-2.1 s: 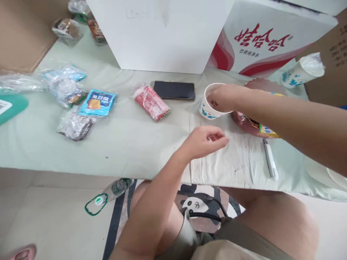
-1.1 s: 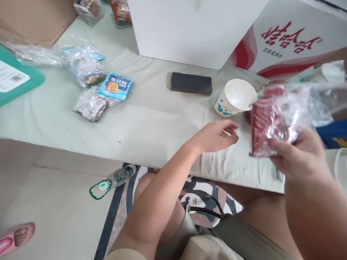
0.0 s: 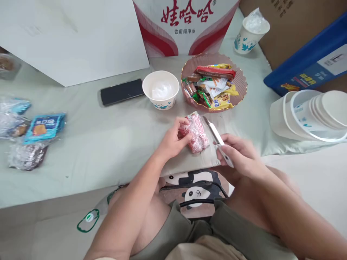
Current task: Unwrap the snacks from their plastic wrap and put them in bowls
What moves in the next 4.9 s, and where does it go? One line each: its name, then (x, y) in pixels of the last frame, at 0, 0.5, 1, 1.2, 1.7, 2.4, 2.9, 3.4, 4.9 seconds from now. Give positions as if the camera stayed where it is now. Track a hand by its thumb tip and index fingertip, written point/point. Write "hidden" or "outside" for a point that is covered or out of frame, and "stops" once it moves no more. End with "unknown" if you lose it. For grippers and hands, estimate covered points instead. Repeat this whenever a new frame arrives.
red snack stick packets: (196, 134) (180, 127) (181, 130) (190, 135) (192, 139) (190, 142) (185, 143) (184, 142) (181, 145)
clear plastic wrap: (196, 132) (177, 127) (178, 129) (185, 135) (179, 138) (186, 142) (181, 143) (188, 133) (176, 134)
white utility knife: (217, 137) (205, 149) (234, 132) (233, 133) (230, 133) stops
left hand: (192, 135)/(187, 126) (177, 125)/(169, 124) (172, 129)/(167, 121) (172, 130)/(170, 130) (163, 136)/(169, 123) (174, 128)/(173, 131) (170, 124)/(166, 128) (158, 113)/(156, 121) (144, 110)/(152, 118)
right hand: (217, 147)/(218, 151) (212, 157)/(216, 163) (240, 134)/(240, 134) (228, 134)/(228, 127) (202, 140)/(195, 137) (207, 139)/(202, 139) (203, 140)/(203, 142) unknown

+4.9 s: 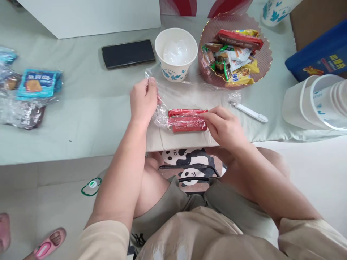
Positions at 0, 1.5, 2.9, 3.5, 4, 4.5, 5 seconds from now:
red snack stick packets: (188, 121) (182, 124) (237, 45) stops
clear plastic wrap: (187, 105) (186, 105) (190, 108) (219, 108) (221, 103) (213, 110) (211, 108)
left hand: (154, 75)/(160, 89) (159, 91)/(156, 95) (164, 77)/(160, 85) (185, 101)/(179, 90) (179, 103)/(179, 97) (183, 97)/(181, 94) (170, 95)/(168, 98)
right hand: (208, 119)/(197, 117) (192, 131)/(186, 122) (236, 108)/(250, 86) (261, 93)/(274, 89) (248, 106)/(259, 97) unknown

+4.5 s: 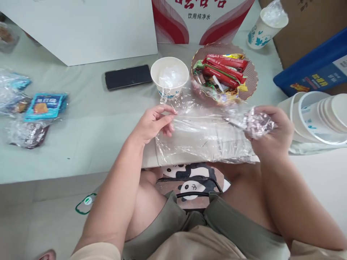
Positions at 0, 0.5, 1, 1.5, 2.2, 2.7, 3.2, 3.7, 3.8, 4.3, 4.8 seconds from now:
clear plastic wrap: (206, 129) (204, 127) (189, 127) (194, 128) (199, 129) (199, 128) (194, 136) (196, 127) (197, 128) (198, 130) (189, 130)
left hand: (177, 117)/(175, 113) (165, 116)/(162, 118) (158, 102)/(159, 113) (166, 122)/(169, 102) (147, 100)/(161, 102) (191, 127)/(191, 123) (188, 123)/(181, 124) (193, 128)/(188, 124) (193, 129)/(189, 120) (181, 118)/(180, 122) (172, 125)/(175, 110)

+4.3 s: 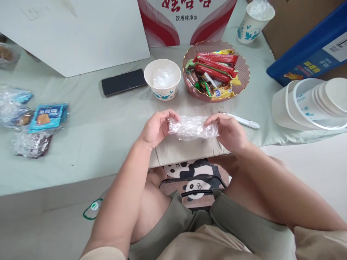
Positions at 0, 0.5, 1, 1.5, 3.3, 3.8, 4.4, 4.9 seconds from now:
clear plastic wrap: (193, 127) (185, 128) (186, 127) (163, 56) (163, 78) stops
white utility knife: (242, 121) (242, 121) (242, 121) (242, 121) hidden (229, 117) (203, 121) (195, 128)
blue snack packets: (48, 117) (48, 117) (48, 117) (48, 117) hidden (187, 118) (184, 117) (183, 116)
clear plastic wrap: (49, 118) (49, 118) (49, 118) (49, 118) hidden (187, 118) (184, 117) (183, 116)
left hand: (176, 116)/(176, 121) (168, 124)/(170, 110) (182, 129)/(189, 125) (160, 113)/(162, 112) (168, 122)/(171, 124) (186, 118)/(180, 103) (181, 123)/(180, 116) (184, 121)/(181, 123)
right hand: (211, 121)/(206, 127) (195, 133)/(199, 137) (190, 131)/(193, 122) (177, 76)/(171, 73) unknown

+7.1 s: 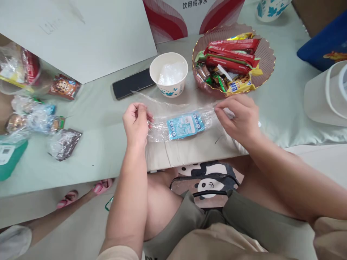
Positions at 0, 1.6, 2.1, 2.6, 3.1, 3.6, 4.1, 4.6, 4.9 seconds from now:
blue snack packets: (185, 126) (180, 142) (177, 146) (181, 146) (209, 124) (274, 30) (220, 57) (217, 53) (217, 53)
clear plastic wrap: (182, 121) (177, 117) (172, 117) (171, 119) (171, 121) (185, 125) (189, 123) (188, 125) (191, 127)
left hand: (145, 101)/(145, 110) (137, 99)/(140, 107) (132, 102)/(135, 109) unknown
right hand: (215, 106)/(212, 109) (191, 142)/(184, 119) (186, 149)/(176, 131) (188, 149)/(184, 128) (209, 131)/(214, 115) (263, 70)/(290, 22) (239, 79)/(245, 62) (225, 93)/(221, 72) (214, 120)/(217, 106)

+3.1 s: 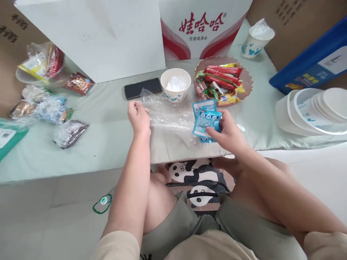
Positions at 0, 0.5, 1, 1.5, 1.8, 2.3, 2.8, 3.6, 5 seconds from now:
blue snack packets: (207, 121) (249, 63) (216, 75) (213, 72) stops
clear plastic wrap: (173, 121) (185, 125) (188, 124) (189, 124) (191, 125) (196, 116) (204, 118) (205, 123) (206, 121)
left hand: (138, 97)/(140, 105) (144, 103)/(147, 104) (146, 101)/(148, 105) (154, 93)/(151, 104) (153, 91)/(153, 103) (151, 99)/(159, 106) (167, 109)/(172, 111) (161, 108)/(164, 113) (171, 105)/(174, 104)
right hand: (206, 129)/(210, 117) (244, 86)/(258, 60) (229, 92)/(233, 81) (219, 101)/(216, 86) (210, 121)/(212, 111) (233, 103)/(235, 103) (245, 99)/(251, 93) (242, 114)/(242, 122) (204, 126)/(218, 127)

